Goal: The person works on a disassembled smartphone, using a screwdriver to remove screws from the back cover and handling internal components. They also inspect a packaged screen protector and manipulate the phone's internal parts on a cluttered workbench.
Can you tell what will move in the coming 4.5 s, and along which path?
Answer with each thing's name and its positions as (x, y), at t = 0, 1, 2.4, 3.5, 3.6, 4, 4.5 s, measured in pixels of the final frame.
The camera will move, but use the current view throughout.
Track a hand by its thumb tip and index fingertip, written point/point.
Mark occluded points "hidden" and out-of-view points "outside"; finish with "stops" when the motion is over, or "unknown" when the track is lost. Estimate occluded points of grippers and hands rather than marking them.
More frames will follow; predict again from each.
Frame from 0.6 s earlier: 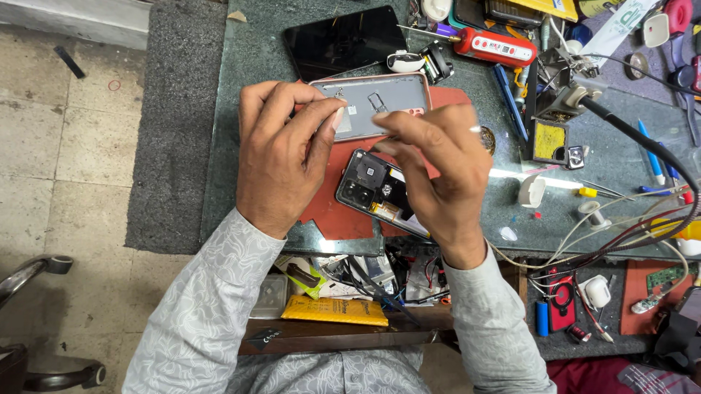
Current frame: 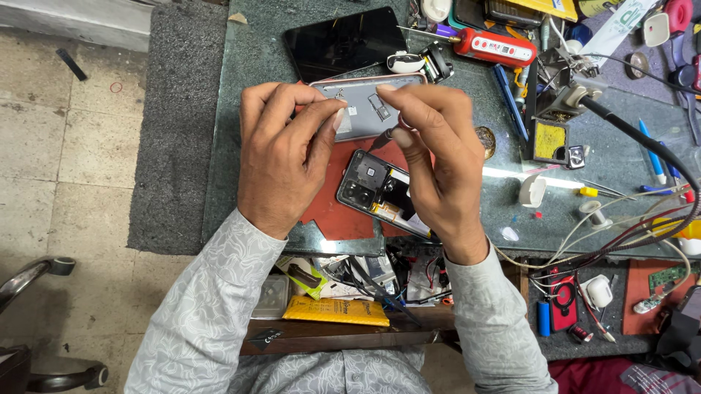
gray precision screwdriver with red cap: (392, 134) (401, 95) (412, 110) (396, 153) (396, 154) (387, 164) (374, 180)
left hand: (339, 119)/(340, 106) (324, 115)/(326, 100) (345, 133)/(341, 118) (342, 130)/(348, 108) stops
right hand: (384, 133)/(387, 101) (383, 99)/(412, 67) (398, 112)/(435, 92) (388, 161)/(406, 118) (385, 162)/(402, 120) (380, 173)/(392, 130) (369, 189)/(378, 147)

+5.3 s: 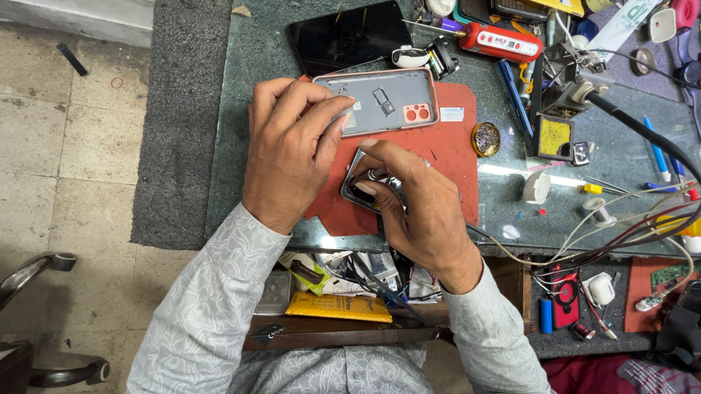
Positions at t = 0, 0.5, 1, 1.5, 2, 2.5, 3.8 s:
gray precision screwdriver with red cap: (373, 175) (375, 172) (380, 144) (385, 117) (389, 91) (405, 103) (416, 202)
left hand: (346, 122)/(349, 103) (345, 122)/(348, 103) (344, 120)/(349, 101) (331, 112)/(335, 91) (325, 110)/(326, 83) (349, 128)/(339, 102) (345, 127)/(346, 100)
right hand: (366, 181)/(372, 142) (378, 185)/(366, 159) (377, 179)/(360, 151) (366, 178)/(371, 135) (384, 94)/(410, 71) (396, 107)/(433, 87) (417, 206)/(437, 173)

